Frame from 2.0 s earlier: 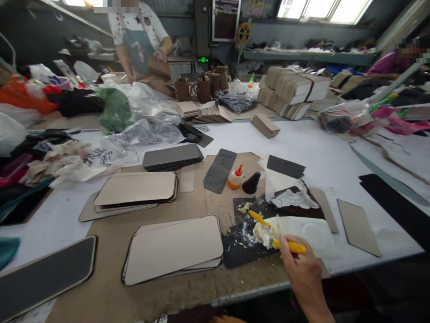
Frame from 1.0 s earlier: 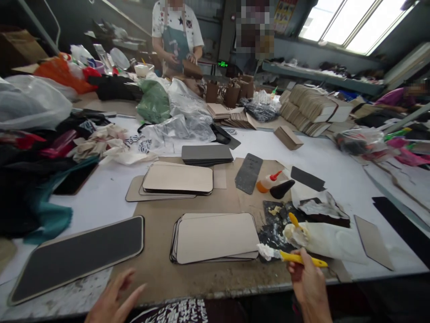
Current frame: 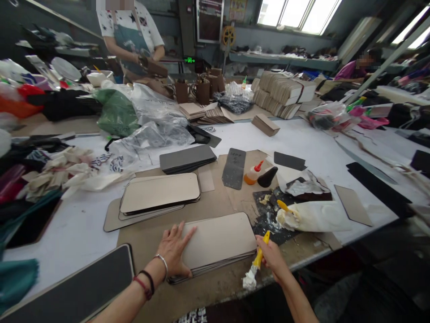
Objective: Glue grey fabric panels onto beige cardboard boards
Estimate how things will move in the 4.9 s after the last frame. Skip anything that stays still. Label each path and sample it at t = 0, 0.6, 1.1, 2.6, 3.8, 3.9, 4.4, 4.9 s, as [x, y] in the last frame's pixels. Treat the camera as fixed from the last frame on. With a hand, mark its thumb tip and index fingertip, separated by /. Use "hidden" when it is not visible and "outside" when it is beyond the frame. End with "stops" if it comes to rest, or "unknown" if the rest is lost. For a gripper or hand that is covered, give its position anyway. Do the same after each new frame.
yellow-handled glue brush: [257, 260] [216, 237] [218, 232] [205, 250] [208, 271] [214, 270] [181, 253] [257, 232]
left hand: [184, 277]/[195, 227] [177, 279]/[180, 263] [174, 272]/[181, 264] [168, 274]/[174, 266] [168, 273]/[172, 269] [169, 273]/[172, 268] [168, 273]/[172, 271] [170, 272]/[174, 268]
right hand: [256, 238]/[255, 237] [220, 230]/[219, 232] [218, 228]/[221, 229] [204, 249]/[208, 247] [204, 280]/[200, 269] [209, 277]/[206, 267] [183, 253]/[181, 251] [256, 231]/[257, 230]

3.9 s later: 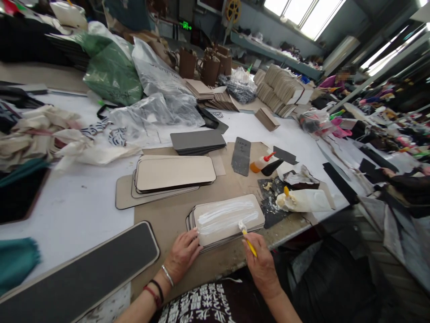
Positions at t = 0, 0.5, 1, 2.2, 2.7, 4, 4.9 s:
yellow-handled glue brush: [248, 240] [217, 228] [273, 211] [220, 214] [280, 204] [236, 172] [220, 145]
left hand: [198, 246]/[201, 242] [198, 246]/[200, 244] [200, 245]/[202, 242] [203, 247]/[204, 241] [205, 248]/[206, 238] [167, 183]/[150, 177] [157, 182]/[144, 171]
right hand: [244, 245]/[240, 238] [219, 227]/[215, 226] [275, 210]/[272, 210] [222, 210]/[217, 212] [280, 200]/[276, 202] [231, 168]/[229, 174] [211, 145]/[212, 146]

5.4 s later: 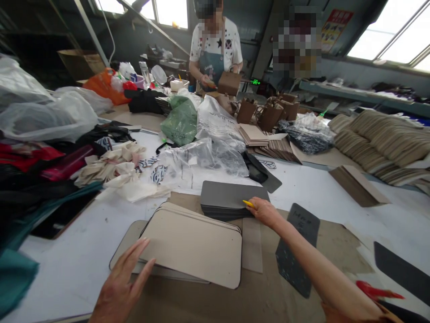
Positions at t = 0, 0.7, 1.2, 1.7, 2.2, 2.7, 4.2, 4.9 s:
yellow-handled glue brush: [251, 205] [256, 208] outside outside outside outside outside outside
grey fabric panel: [234, 196] [239, 190] [192, 307] outside outside outside outside outside
left hand: [152, 265]/[148, 239] [171, 278]/[172, 254] [203, 303]/[209, 290] outside outside outside outside outside
right hand: [249, 207]/[250, 210] [248, 205]/[245, 208] outside unknown

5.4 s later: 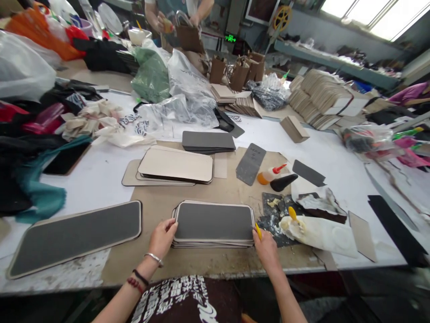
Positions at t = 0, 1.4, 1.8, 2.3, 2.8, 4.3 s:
yellow-handled glue brush: [259, 233] [259, 239] [258, 223] [255, 227] [258, 223] [152, 210]
grey fabric panel: [214, 223] [210, 223] [209, 220] [210, 220] [213, 223] [91, 234]
beige cardboard board: [214, 223] [207, 218] [211, 214] [212, 214] [209, 222] [8, 250]
left hand: [178, 223]/[177, 222] [173, 216]/[175, 221] [176, 216]/[175, 220] [176, 216]/[175, 219] [173, 216]/[174, 220] [3, 255]/[10, 260]
right hand: [256, 231]/[254, 231] [247, 227]/[250, 234] [250, 219]/[250, 224] [251, 224]/[248, 225] [247, 222]/[248, 227] [132, 216]/[145, 221]

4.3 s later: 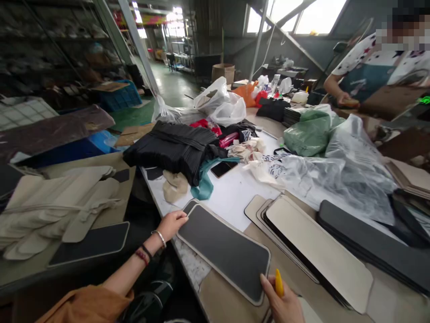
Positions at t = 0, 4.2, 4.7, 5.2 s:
grey fabric panel: [224, 250] hidden hidden [219, 240]
beige cardboard board: [224, 251] hidden hidden [219, 241]

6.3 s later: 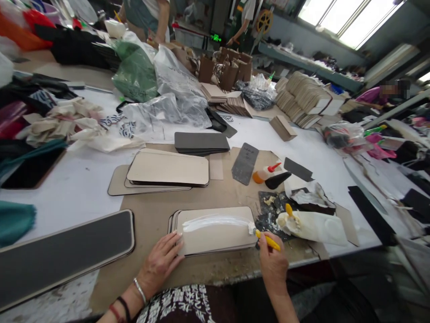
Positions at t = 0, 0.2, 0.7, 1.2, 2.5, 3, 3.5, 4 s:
yellow-handled glue brush: [264, 238] [218, 245] [205, 240] [257, 221] [270, 249] [275, 232] [212, 227] [272, 234]
right hand: [261, 236]/[260, 234] [219, 247]/[216, 243] [204, 239]/[204, 237] [256, 218]/[256, 219] [269, 246]/[269, 246] [273, 227]/[274, 229] [214, 226]/[211, 227] [272, 230]/[272, 233]

